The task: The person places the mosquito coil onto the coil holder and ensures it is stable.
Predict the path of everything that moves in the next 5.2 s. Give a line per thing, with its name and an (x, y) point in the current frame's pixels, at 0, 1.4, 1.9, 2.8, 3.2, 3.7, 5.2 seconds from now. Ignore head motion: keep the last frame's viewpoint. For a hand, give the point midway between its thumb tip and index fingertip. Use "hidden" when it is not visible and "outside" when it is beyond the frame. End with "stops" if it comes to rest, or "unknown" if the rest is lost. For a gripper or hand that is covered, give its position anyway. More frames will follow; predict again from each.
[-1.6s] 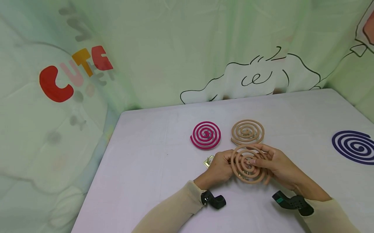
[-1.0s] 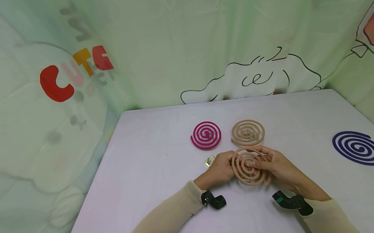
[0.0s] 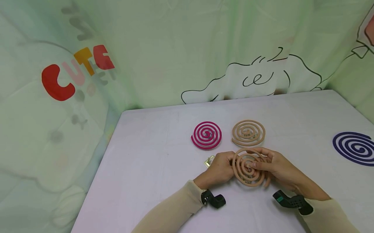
left hand: (252, 168) (249, 151) (252, 156) (250, 155) (249, 155) (234, 145) (218, 161)
right hand: (255, 157) (257, 158) (257, 157) (259, 155) (260, 151) (262, 145) (252, 144)

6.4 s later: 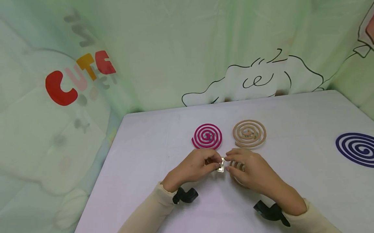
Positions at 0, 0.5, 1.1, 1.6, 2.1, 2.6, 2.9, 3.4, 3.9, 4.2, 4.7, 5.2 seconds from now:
small metal coil holder: (220, 165) (223, 165) (225, 163) (226, 162) (228, 168) (231, 168) (232, 168) (232, 168) (232, 166) (231, 165) (226, 160) (225, 161)
left hand: (228, 165) (230, 165) (231, 164) (233, 164) (234, 169) (237, 173) (237, 173) (236, 170) (237, 169) (237, 167) (233, 165) (232, 165)
right hand: (234, 163) (233, 167) (234, 167) (235, 167) (237, 163) (240, 161) (241, 160) (240, 160) (240, 158) (241, 156) (275, 142) (322, 137)

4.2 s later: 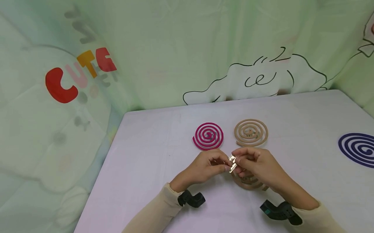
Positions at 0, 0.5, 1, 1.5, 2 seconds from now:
small metal coil holder: (233, 164) (227, 160) (226, 161) stops
right hand: (243, 156) (277, 142) (324, 138) (335, 140) (326, 143)

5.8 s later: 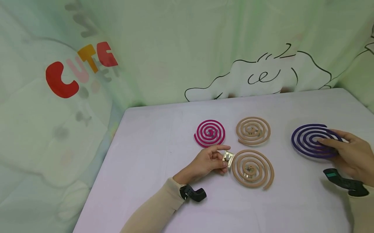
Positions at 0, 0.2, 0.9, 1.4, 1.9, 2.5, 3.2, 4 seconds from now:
purple mosquito coil: (316, 140) (311, 137) (291, 135) (274, 138) (256, 141) (245, 146) (236, 149) (229, 154)
right hand: (332, 131) (325, 129) (304, 128) (288, 130) (269, 132) (256, 136) (246, 138) (238, 144)

